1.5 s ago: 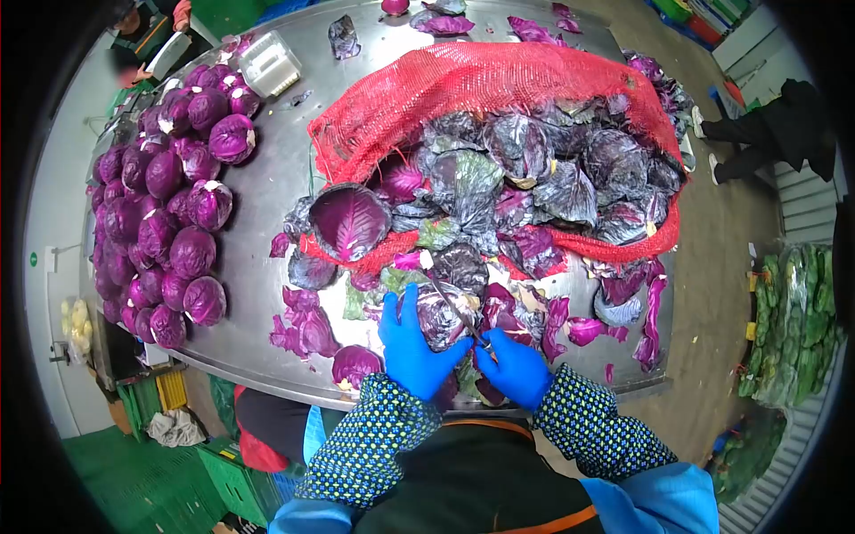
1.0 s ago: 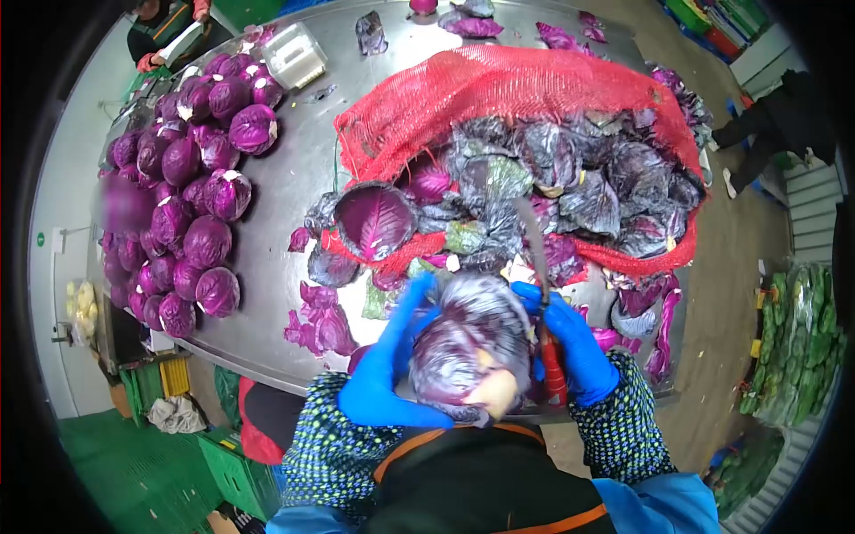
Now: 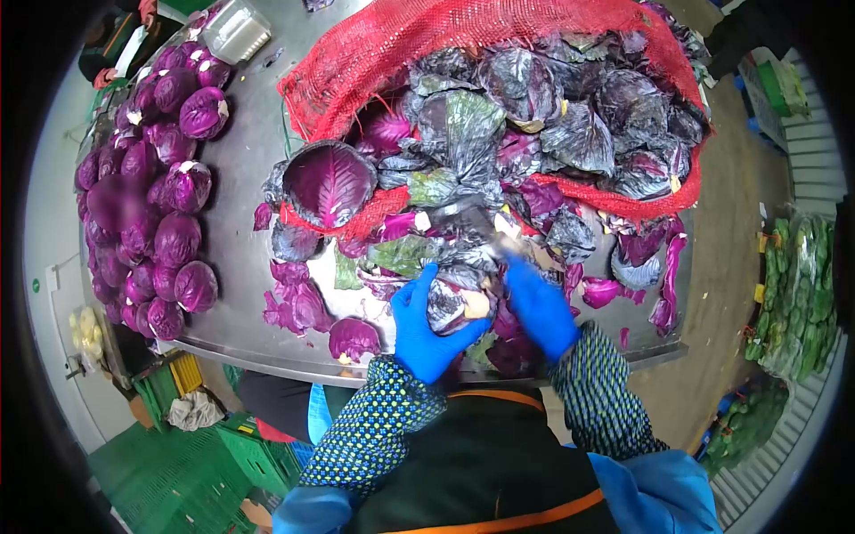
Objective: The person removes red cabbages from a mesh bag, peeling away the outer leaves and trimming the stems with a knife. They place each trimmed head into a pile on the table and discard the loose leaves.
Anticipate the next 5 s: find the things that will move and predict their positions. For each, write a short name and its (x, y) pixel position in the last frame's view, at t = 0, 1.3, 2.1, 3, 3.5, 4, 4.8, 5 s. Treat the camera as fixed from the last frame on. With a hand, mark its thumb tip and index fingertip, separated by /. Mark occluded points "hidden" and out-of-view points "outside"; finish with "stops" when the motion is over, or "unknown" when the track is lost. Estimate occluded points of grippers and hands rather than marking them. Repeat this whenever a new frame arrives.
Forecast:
curved knife with red handle: (500, 243) (568, 296) (487, 266) (556, 239) (506, 286) (548, 297) (532, 318) (534, 320)
red cabbage: (454, 302) (456, 324) (445, 334) (442, 358) (442, 334) (480, 333) (467, 350) (476, 348)
large purple outer leaf: hidden hidden hidden (514, 304) (537, 255) (558, 205) stops
left hand: (478, 329)/(429, 269) (482, 354)/(434, 288) (460, 369)/(424, 290) (445, 409)/(400, 311) (455, 409)/(367, 280) (494, 384)/(425, 294) (453, 381)/(466, 355) (431, 359)/(438, 342)
right hand: (504, 283)/(501, 255) (565, 329)/(568, 292) (489, 282)/(485, 263) (527, 255)/(528, 256) (497, 272)/(466, 269) (526, 320)/(515, 264) (491, 348)/(489, 295) (499, 341)/(495, 297)

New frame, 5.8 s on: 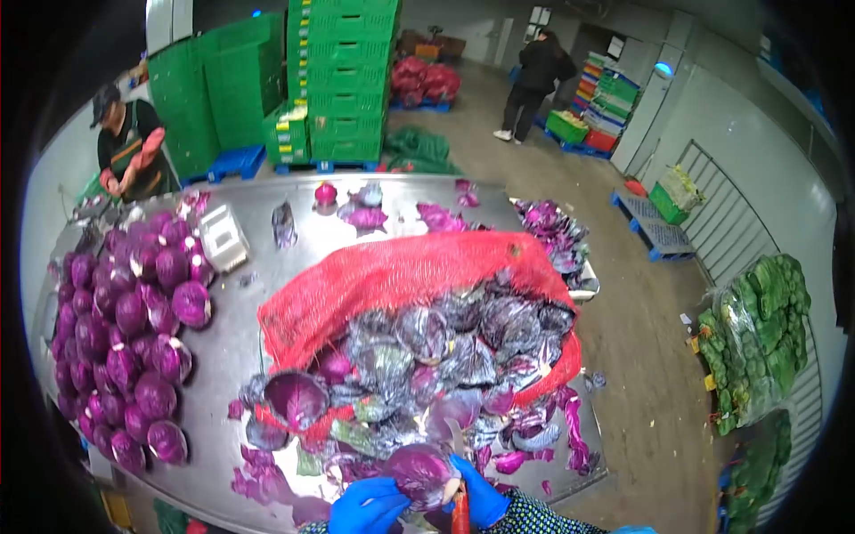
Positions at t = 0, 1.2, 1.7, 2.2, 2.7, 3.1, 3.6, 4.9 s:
curved knife with red handle: (460, 481) (401, 488) (407, 469) (427, 473) (434, 476) (425, 472) (445, 446) hidden
red cabbage: (419, 477) (386, 499) (384, 506) (391, 496) (402, 520) (362, 510) (313, 497) hidden
left hand: (397, 509)/(407, 499) (409, 514)/(363, 475) (404, 531)/(362, 486) (385, 518)/(362, 493) (329, 482)/(345, 482) (386, 533)/(326, 486) (303, 518)/(303, 477) unknown
right hand: (454, 457)/(435, 475) (431, 507)/(412, 486) (399, 480)/(405, 465) (413, 503)/(407, 465) (432, 524)/(406, 484) (400, 505)/(408, 453) (429, 457)/(433, 452) unknown

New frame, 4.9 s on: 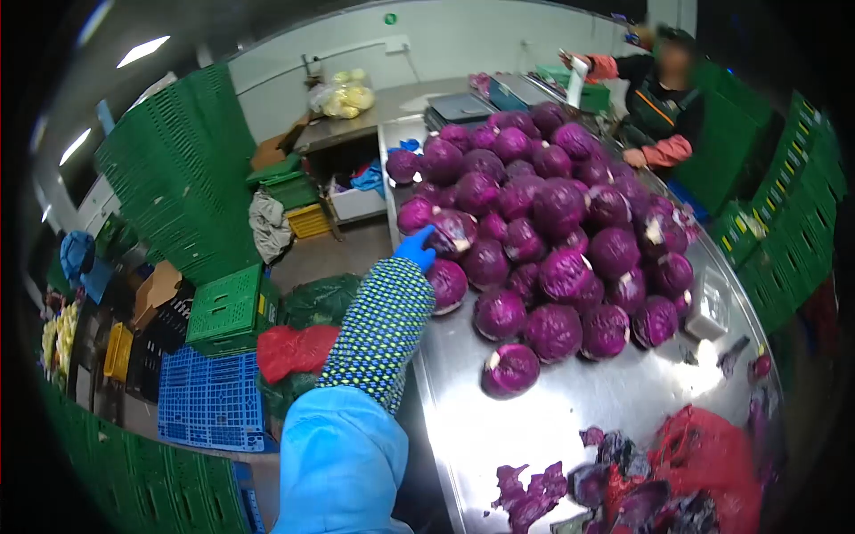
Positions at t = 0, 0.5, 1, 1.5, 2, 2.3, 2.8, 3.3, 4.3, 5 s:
bunch of torn purple leaves: (529, 494) outside hidden hidden hidden hidden hidden hidden hidden hidden

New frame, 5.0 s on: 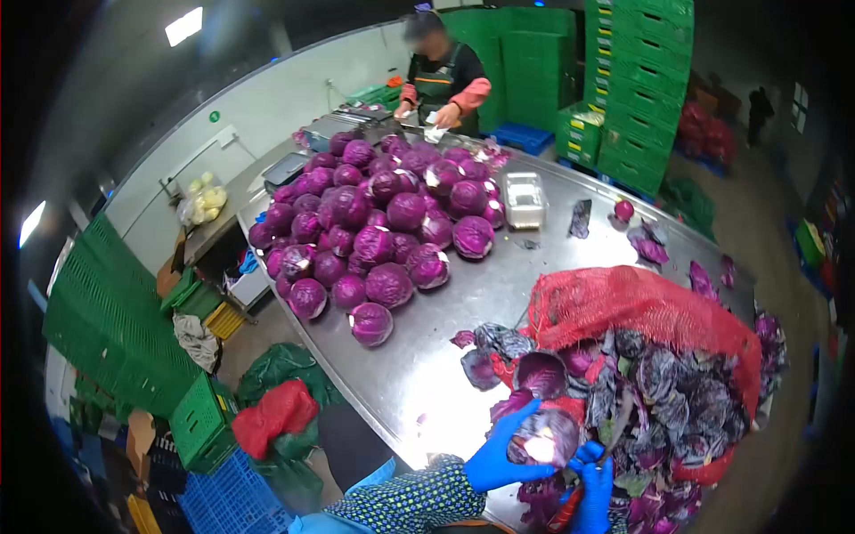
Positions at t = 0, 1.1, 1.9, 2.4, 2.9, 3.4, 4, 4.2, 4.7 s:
curved knife with red handle: (604, 454) (588, 432) (539, 441) (577, 413) (580, 411) (589, 406) (558, 422) (582, 404) (546, 428)
red cabbage: (545, 441) (519, 440) (526, 443) (524, 454) (512, 442) (475, 411) (506, 423) (475, 405) (488, 410)
left hand: (547, 471)/(536, 401) (534, 472)/(502, 405) (545, 465)/(521, 402) (543, 478)/(529, 420) (520, 480)/(509, 400) (497, 446)/(453, 380) (514, 466)/(481, 385) (474, 420)/(457, 372) (502, 425)/(455, 382)
right hand: (583, 461)/(581, 450) (565, 448)/(573, 419) (561, 479)/(554, 449) (575, 438)/(587, 408) (562, 442)/(549, 446) (571, 434)/(582, 410) (528, 442)/(537, 406) (542, 424)/(550, 398) (525, 432)/(539, 408)

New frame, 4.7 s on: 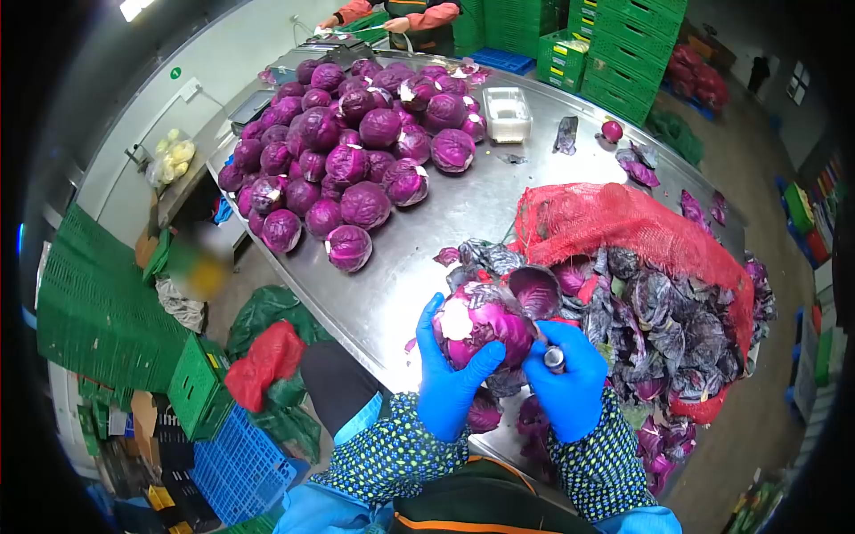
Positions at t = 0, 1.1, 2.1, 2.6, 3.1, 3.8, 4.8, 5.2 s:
curved knife with red handle: (549, 350) (591, 344) (632, 349) hidden hidden (640, 353) (650, 340) (608, 379)
red cabbage: (482, 330) (531, 390) (539, 350) (553, 351) (565, 351) (546, 338) (551, 393) (543, 379)
left hand: (500, 346)/(443, 299) (542, 422)/(520, 346) (553, 391)/(520, 311) unknown
right hand: (526, 355)/(541, 326) (565, 361)/(566, 359) (612, 348)/(606, 338) unknown

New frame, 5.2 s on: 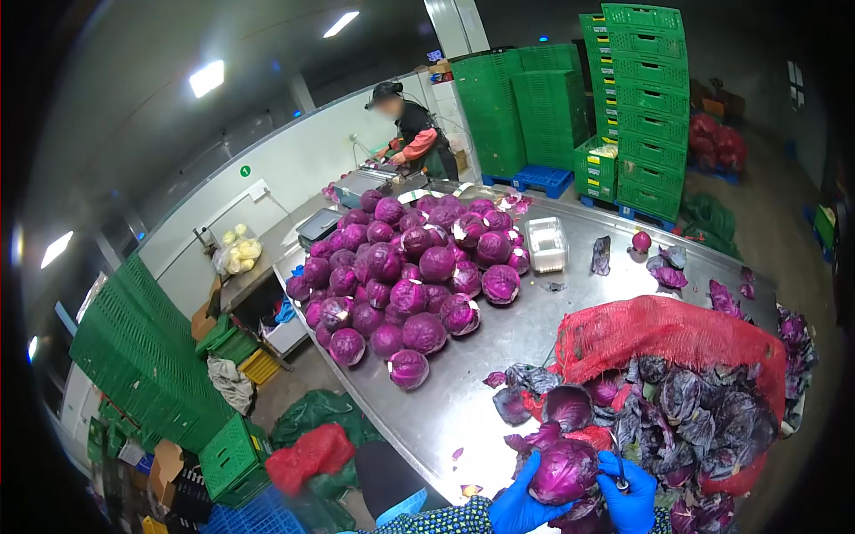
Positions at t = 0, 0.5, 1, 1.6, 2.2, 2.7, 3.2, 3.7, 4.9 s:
curved knife with red handle: (619, 467) (622, 467) (658, 456) (633, 476) (648, 481) (650, 460) (644, 458) (643, 469) (642, 469)
red cabbage: (562, 471) (565, 472) (551, 504) (556, 479) (564, 467) (575, 464) (587, 451) (588, 454) (574, 459)
left hand: (540, 454)/(582, 453) (542, 454)/(577, 451) (537, 470)/(571, 473) (536, 462)/(564, 459) (552, 473)/(564, 444) (535, 444)/(575, 442) (560, 444)/(585, 439) (554, 443)/(599, 441) (544, 437)/(579, 448)
right hand: (600, 477)/(609, 454) (590, 494)/(603, 464) (634, 468)/(622, 464) (578, 503)/(594, 468) (606, 480)/(613, 460) (608, 483)/(622, 447) (600, 482)/(617, 459) (599, 487)/(619, 464) (617, 477)/(623, 451)

